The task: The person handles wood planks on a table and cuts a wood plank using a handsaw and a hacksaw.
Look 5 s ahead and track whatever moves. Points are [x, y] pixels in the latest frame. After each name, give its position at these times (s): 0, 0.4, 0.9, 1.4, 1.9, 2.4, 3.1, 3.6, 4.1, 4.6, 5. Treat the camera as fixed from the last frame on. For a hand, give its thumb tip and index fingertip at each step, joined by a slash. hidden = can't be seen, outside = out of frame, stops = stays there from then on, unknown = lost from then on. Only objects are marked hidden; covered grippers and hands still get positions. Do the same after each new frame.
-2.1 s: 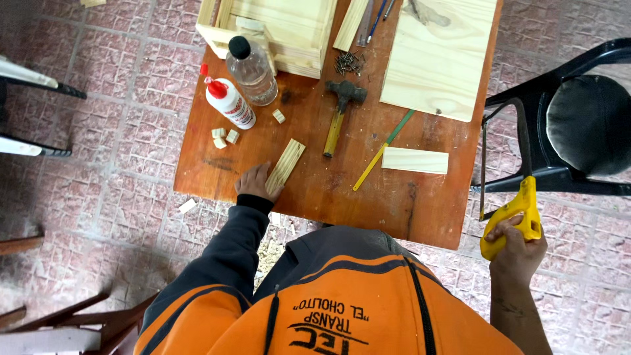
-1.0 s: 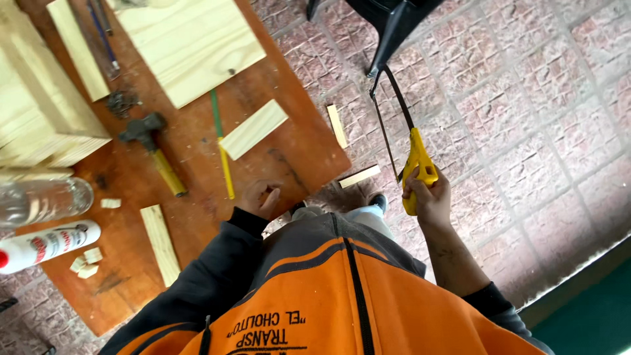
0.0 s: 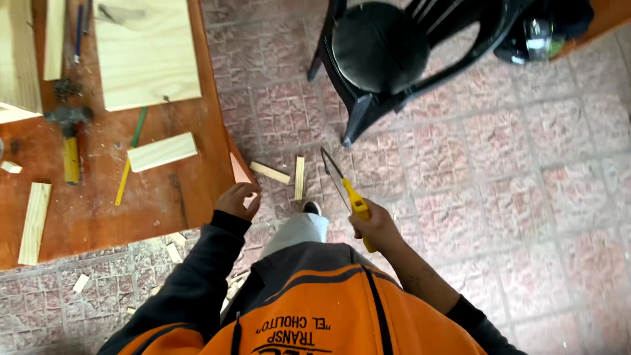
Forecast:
yellow-handled hacksaw: [348, 192] [355, 194] [361, 180] [379, 152] [379, 119] [385, 114] [380, 145] [366, 210] [337, 210] [351, 181] [349, 179]
bundle of long pine slats: hidden hidden outside outside outside outside [299, 46] [305, 230] [278, 228] [281, 210] [294, 179]
long pine slat: hidden hidden hidden hidden hidden hidden hidden [342, 203] [308, 209] [297, 208] [300, 195]
left hand: [263, 197]/[262, 191] [350, 208]/[345, 182] [355, 189]/[354, 187] [371, 160]/[368, 158] [374, 126]/[369, 122] [381, 121]/[375, 119] [372, 153]/[367, 148] [362, 215]/[354, 214] [337, 219]/[333, 217] [353, 190]/[344, 188] [348, 186]/[342, 179]
right hand: [354, 215]/[355, 215] [358, 205]/[350, 193] [368, 182]/[360, 172] [384, 146]/[378, 137] [416, 30]/[417, 10] [411, 11]/outside [411, 94]/[405, 74] [407, 157]/[390, 142] [357, 168]/[343, 153] [361, 153]/[340, 142] outside

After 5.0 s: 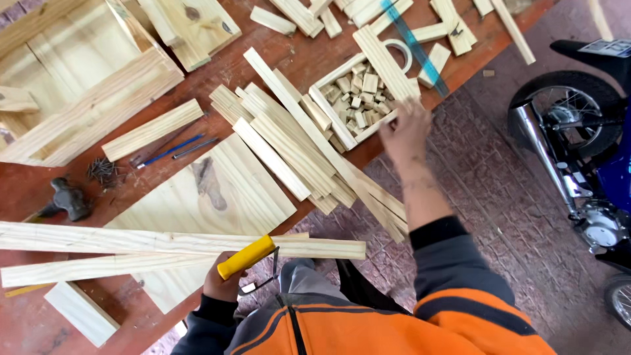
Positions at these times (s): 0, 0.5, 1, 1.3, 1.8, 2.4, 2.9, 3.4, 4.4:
yellow-handled hacksaw: [247, 261] [221, 278] [167, 316] [138, 331] [134, 348] outside outside outside outside
long pine slat: [153, 262] [153, 262] [153, 262] [153, 262] [153, 262] [153, 262] [153, 262] [153, 262] [178, 215]
short pine plank: [386, 67] [402, 103] [204, 265] [209, 250] [164, 324] stops
left hand: [240, 267]/[242, 257] [220, 283]/[217, 275] [165, 323]/[157, 313] [135, 342]/[126, 334] outside/[117, 344] outside/[132, 342] outside/[6, 349] [52, 297]/[63, 288] [91, 215]/[101, 191]
right hand: [378, 127]/[386, 109] [411, 148]/[421, 130] [231, 286]/[226, 270] [212, 298]/[218, 269] [185, 303]/[194, 294] outside outside outside outside

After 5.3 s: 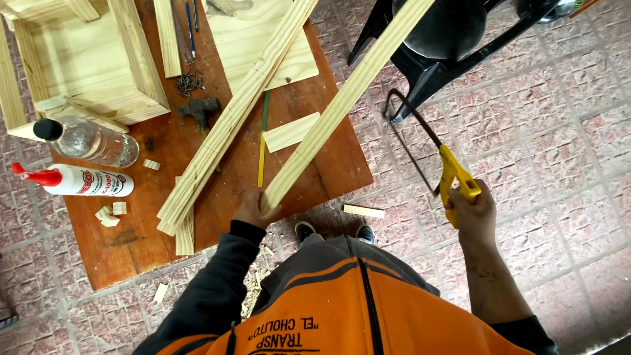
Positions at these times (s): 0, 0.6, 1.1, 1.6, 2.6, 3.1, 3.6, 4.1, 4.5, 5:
yellow-handled hacksaw: [442, 158] [426, 165] [431, 173] [446, 159] [440, 160] [418, 163] [454, 151] [488, 154] [490, 149] [406, 159]
long pine slat: [350, 94] [193, 156] [233, 190] [307, 214] [312, 206] [303, 202] [323, 193] [338, 177] stops
left hand: [282, 207]/[266, 196] [340, 203]/[326, 190] [377, 194]/[371, 193] [423, 185]/[419, 186] [400, 182]/[403, 179] [320, 200]/[319, 193] [340, 193]/[331, 180] [346, 184]/[343, 167] [349, 184]/[345, 168] [354, 182]/[353, 166]
right hand: [451, 188]/[459, 191] [450, 191]/[456, 191] [457, 200]/[462, 199] [475, 184]/[477, 181] [462, 184]/[467, 177] [433, 184]/[437, 180] [463, 180]/[467, 178] [496, 190]/[502, 190] [474, 192]/[487, 192] [419, 198]/[422, 202]

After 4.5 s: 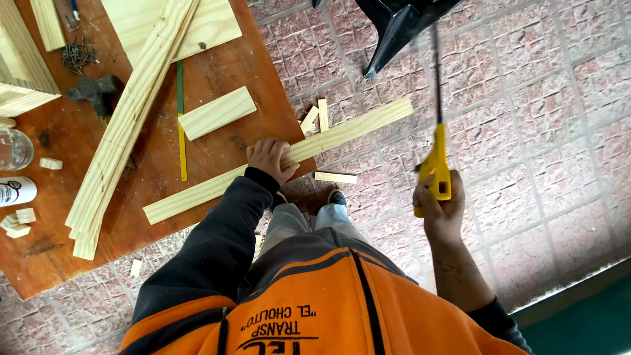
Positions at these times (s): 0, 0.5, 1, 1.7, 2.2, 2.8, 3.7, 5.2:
yellow-handled hacksaw: [437, 133] [340, 146] [341, 147] [339, 153] [317, 110] [321, 100] [338, 156] [323, 108]
left hand: [293, 166]/[286, 149] [299, 164]/[295, 146] [299, 165]/[296, 144] [304, 160]/[306, 135] [304, 160]/[306, 136] [304, 160]/[311, 141] [304, 160]/[311, 140] [287, 127]/[289, 137]
right hand: [417, 184]/[429, 185] [354, 192]/[357, 198] [353, 193]/[356, 198] [352, 201]/[354, 206] [326, 158]/[326, 162] [327, 144]/[328, 149] [346, 201]/[349, 214] [334, 147]/[333, 147]

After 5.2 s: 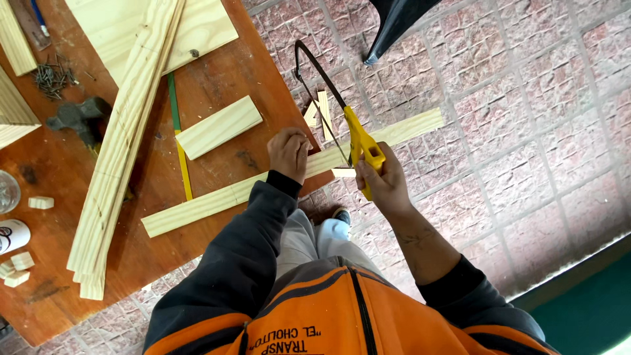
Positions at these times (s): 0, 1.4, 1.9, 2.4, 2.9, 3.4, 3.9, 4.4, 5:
yellow-handled hacksaw: [345, 116] [387, 173] [334, 96] [387, 168] [334, 94] [398, 184] [343, 110] [371, 161] [394, 204]
left hand: [304, 139]/[306, 149] [334, 166]/[322, 148] [333, 166]/[321, 147] [332, 168]/[322, 149] [332, 165]/[321, 146] [334, 163]/[324, 146] [333, 165]/[322, 146] [331, 163]/[319, 147] [332, 170]/[321, 150]
right hand: [362, 159]/[360, 159] [414, 234]/[416, 241] [347, 145]/[348, 151] [409, 227]/[413, 237] [354, 134]/[354, 143] [418, 242]/[427, 252] [358, 161]/[357, 165] [385, 211]/[387, 224] [413, 257]/[415, 264]

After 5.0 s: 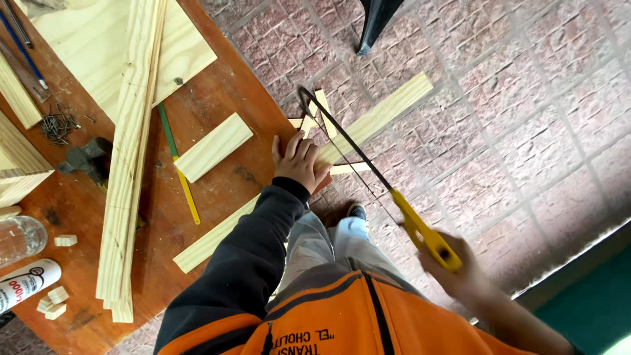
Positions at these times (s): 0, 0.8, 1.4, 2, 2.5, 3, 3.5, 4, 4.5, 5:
yellow-handled hacksaw: [392, 195] [360, 146] [337, 130] [383, 180] [382, 185] [344, 134] [363, 160] [376, 168] [378, 177] [364, 161]
right hand: [418, 247]/[422, 254] [376, 197]/[379, 206] [354, 185]/[357, 188] [398, 221]/[402, 226] [393, 221]/[397, 230] [361, 178]/[366, 185] [375, 194]/[379, 205] [383, 207]/[386, 217] [384, 210]/[387, 220] [376, 202]/[381, 208]

